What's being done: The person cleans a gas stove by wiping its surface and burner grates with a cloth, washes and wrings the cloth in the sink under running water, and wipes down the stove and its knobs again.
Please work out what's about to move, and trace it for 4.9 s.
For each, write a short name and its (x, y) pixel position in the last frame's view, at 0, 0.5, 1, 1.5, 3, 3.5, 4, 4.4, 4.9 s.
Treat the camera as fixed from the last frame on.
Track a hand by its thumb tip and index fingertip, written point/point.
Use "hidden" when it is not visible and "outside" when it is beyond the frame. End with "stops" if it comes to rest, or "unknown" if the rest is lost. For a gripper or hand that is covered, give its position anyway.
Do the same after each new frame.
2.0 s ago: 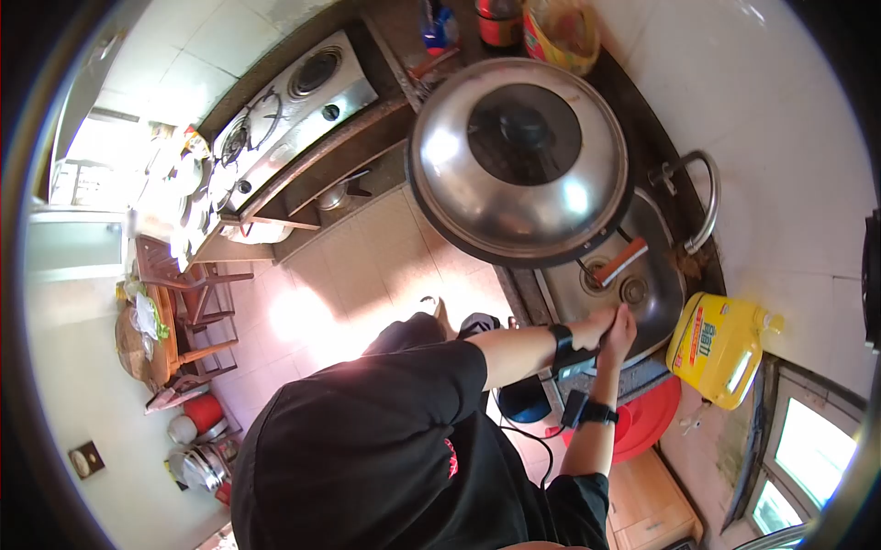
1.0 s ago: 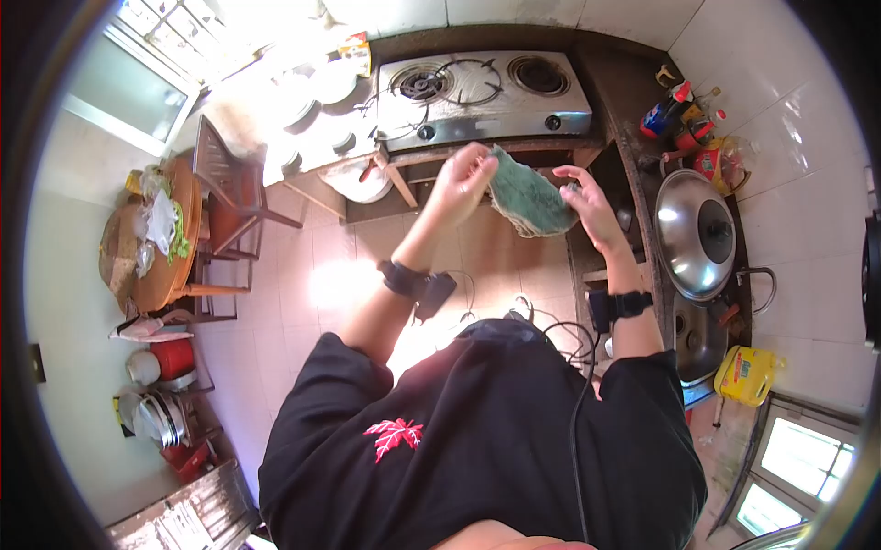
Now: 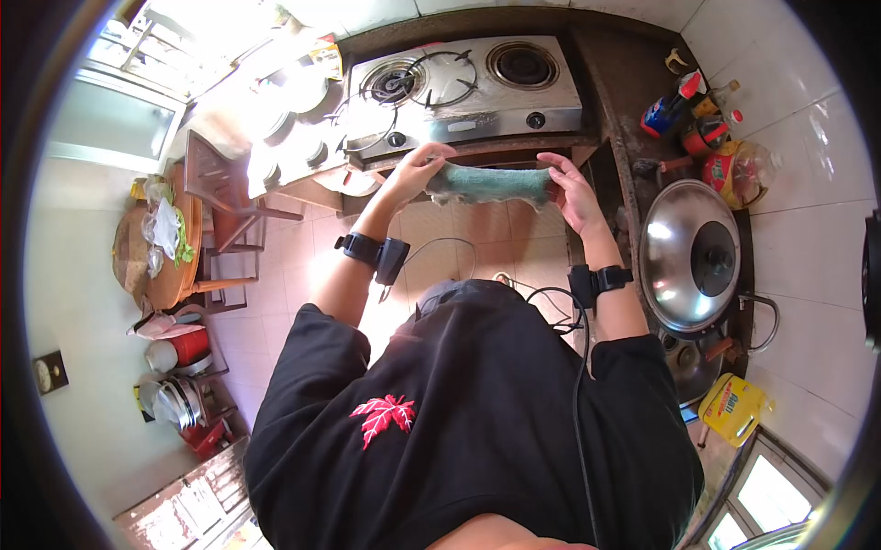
green cleaning cloth: (491, 184) (501, 174) (514, 156) (511, 154) (497, 92) (553, 102) (487, 96) stops
left hand: (446, 160)/(453, 149) (465, 171)/(464, 163) (503, 151)/(512, 165) (506, 149)/(513, 150) (469, 168)/(475, 172) (466, 180)/(473, 183) (431, 134)/(431, 139) (430, 93)/(418, 93) (423, 82)/(418, 85)
right hand: (549, 170)/(541, 153) (532, 177)/(535, 176) (534, 141)/(531, 134) (516, 168)/(520, 161) (492, 105)/(492, 91) (558, 101)/(560, 95) (479, 109)/(481, 93) stops

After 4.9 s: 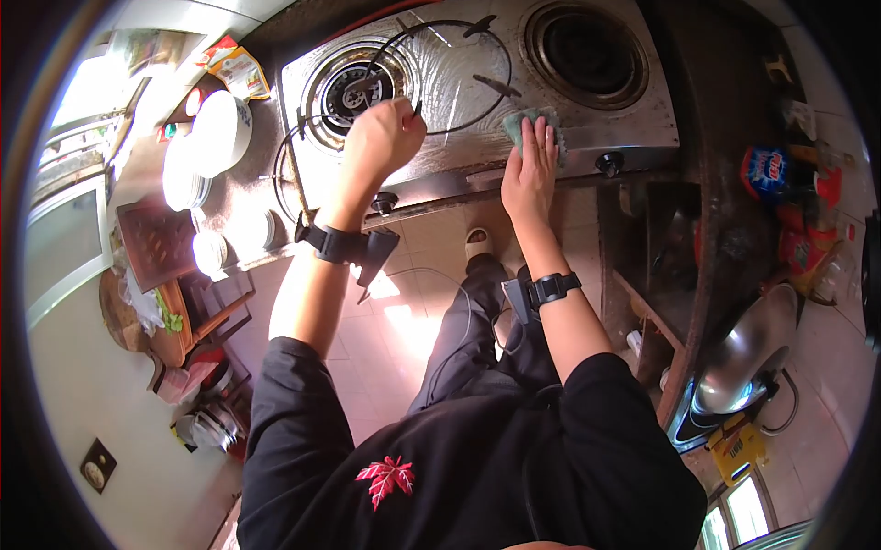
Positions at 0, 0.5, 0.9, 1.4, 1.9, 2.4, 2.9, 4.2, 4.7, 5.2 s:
green cleaning cloth: (533, 131) (434, 171) (452, 101) (534, 178) (386, 184) (678, 131) (633, 24) (471, 13) (459, 193) (418, 58)
black ring burner grate: (440, 77) (443, 59) (442, 54) (437, 47) (376, 35) (403, 31) (334, 132) (328, 231) (318, 250) (325, 267)
left hand: (414, 119)/(405, 123) (406, 80)/(391, 88) (398, 75)/(390, 81) (383, 60)/(380, 68) (323, 42)/(330, 57) (342, 80)/(345, 81) (270, 246)/(274, 218) (313, 341)/(320, 326) (309, 357)/(315, 366) (322, 363)/(326, 370)
right hand: (516, 151)/(527, 121) (445, 194)/(427, 167) (445, 116)/(435, 86) (551, 175)/(547, 155) (410, 194)/(391, 179) (683, 136)/(683, 115) (619, 16)/(628, 9) (442, 22)/(435, 5) (472, 175)/(446, 166) (434, 69)/(407, 60)

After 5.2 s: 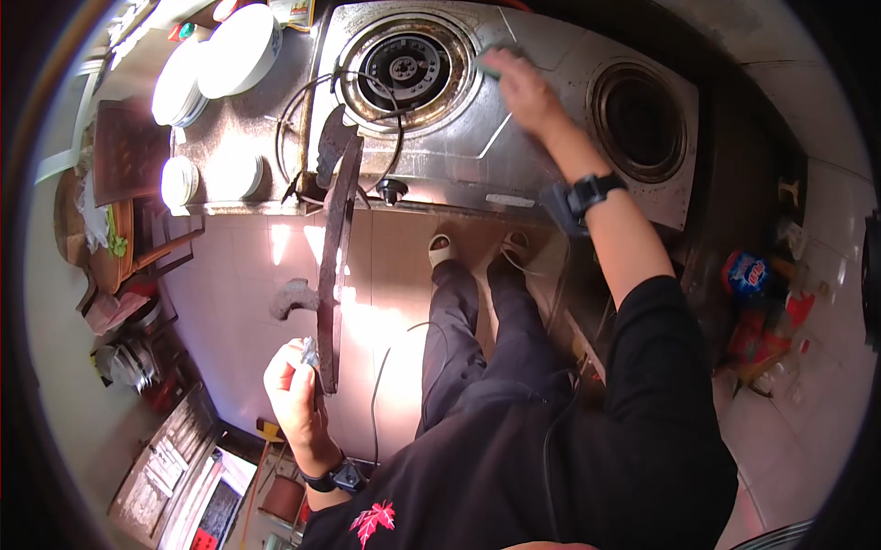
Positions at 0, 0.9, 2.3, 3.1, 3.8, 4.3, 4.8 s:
green cleaning cloth: (496, 60) (559, 210) (603, 270) (614, 177) (651, 234) (637, 187) (627, 171)
black ring burner grate: (335, 254) (371, 253) (661, 128) (662, 128) (654, 133) (673, 135) (674, 132)
left hand: (308, 366)/(308, 372) (316, 353)/(310, 363) (648, 149)/(636, 147) (658, 140)/(645, 131) (651, 154)/(638, 148) (668, 125)/(650, 116) (666, 117)/(647, 106)
right hand: (506, 78)/(485, 57) (535, 221)/(558, 202) (617, 278)/(611, 252) (582, 168)/(592, 147) (669, 240)/(669, 222) (629, 214)/(650, 184) (522, 193)/(506, 167)

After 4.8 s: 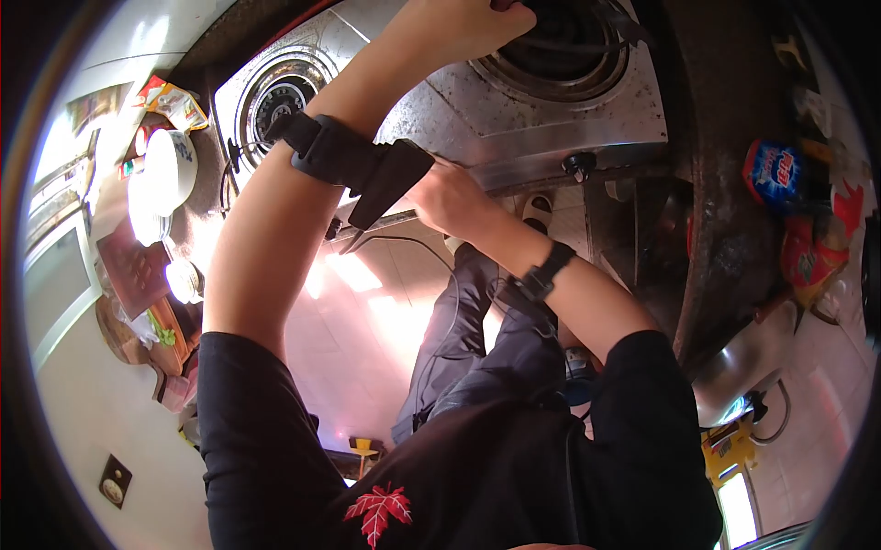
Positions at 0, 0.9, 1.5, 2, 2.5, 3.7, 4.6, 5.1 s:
green cleaning cloth: (540, 100) (494, 79) (676, 164) (677, 161) (670, 162) outside (317, 91) (315, 16)
black ring burner grate: (564, 21) (569, 28) (551, 32) (551, 29) (551, 27) (528, 37) stops
left hand: (516, 9)/(487, 12) (520, 16)/(492, 19) (552, 66)/(535, 67) (550, 77)/(538, 76) (544, 80)/(533, 79) (426, 287)/(424, 290) (410, 287)/(413, 289) (384, 318)/(386, 318)
right hand: (418, 186)/(386, 169) (530, 121)/(506, 88) (688, 193)/(688, 154) (684, 193)/(684, 157) (679, 191)/(679, 154) outside (364, 94)/(323, 95) (332, 18)/(313, 3)

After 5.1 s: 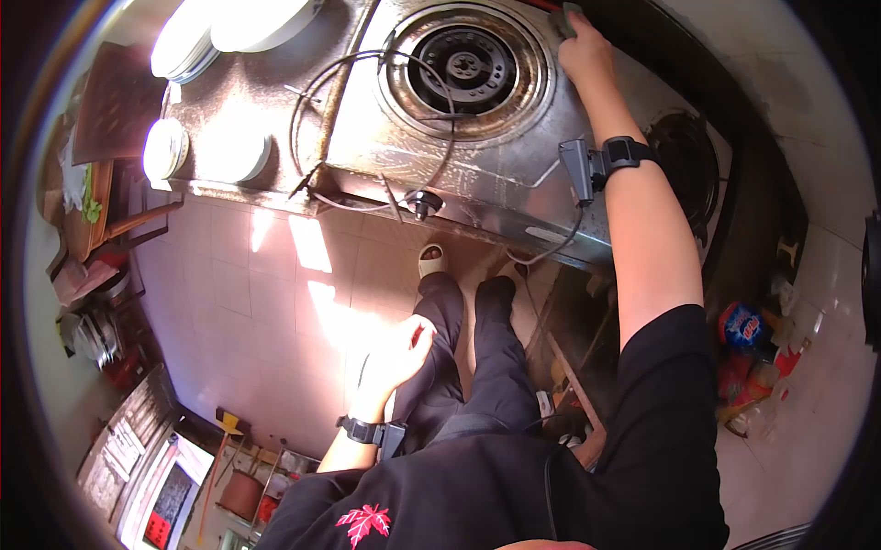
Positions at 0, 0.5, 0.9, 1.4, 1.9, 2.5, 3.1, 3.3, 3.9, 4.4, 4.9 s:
green cleaning cloth: (564, 19) outside outside outside outside (366, 32) (413, 198) (489, 166) (315, 159) (352, 107) (372, 195)
black ring burner grate: (372, 131) (372, 131) (372, 131) (367, 131) (331, 170) (342, 406) (356, 412) (352, 406) (355, 414) (357, 414) (378, 410)
left hand: (430, 331)/(428, 330) (360, 313)/(363, 313) (288, 204)/(265, 181) (299, 183)/(289, 180) (267, 247)/(253, 199) (334, 446)/(327, 449) (357, 445)/(352, 448) (351, 440)/(347, 443) (355, 444)/(351, 447) (360, 445)/(357, 449) (381, 445)/(378, 449)
right hand: (578, 37)/(572, 9) outside outside outside outside (392, 30)/(356, 24) (446, 204)/(415, 209) (505, 170)/(491, 139) (340, 173)/(310, 155) (375, 103)/(346, 85) (406, 195)/(377, 207)

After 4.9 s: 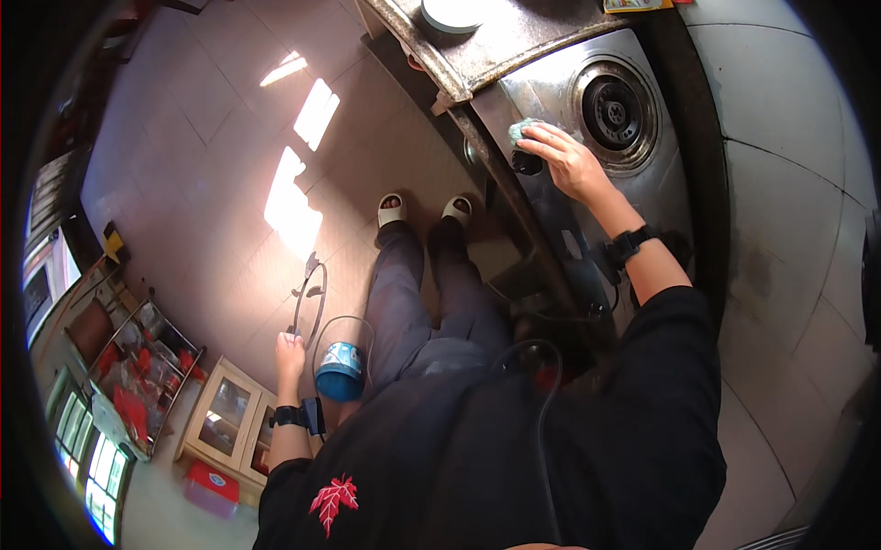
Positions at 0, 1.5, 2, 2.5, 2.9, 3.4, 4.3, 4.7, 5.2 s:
green cleaning cloth: (524, 132) (608, 194) (555, 141) (522, 96) (616, 39) (515, 144) (552, 274) (542, 324) (517, 379)
black ring burner grate: (310, 302) (306, 279) (312, 280) (335, 275) (337, 279) (340, 275) (326, 266) (519, 289) (648, 228)
left hand: (297, 340)/(291, 342) (286, 313)/(282, 317) (293, 314)/(290, 314) (315, 313)/(312, 313) (326, 317)/(323, 320) (329, 311)/(327, 314) (292, 299)/(291, 297) (398, 311)/(392, 303) (632, 194)/(635, 190)
right hand: (545, 153)/(523, 143) (596, 209)/(614, 188) (559, 173)/(560, 142) (543, 129)/(537, 97) (623, 58)/(623, 33) (549, 161)/(523, 143) (556, 294)/(560, 273) (540, 340)/(547, 322) (512, 392)/(522, 378)

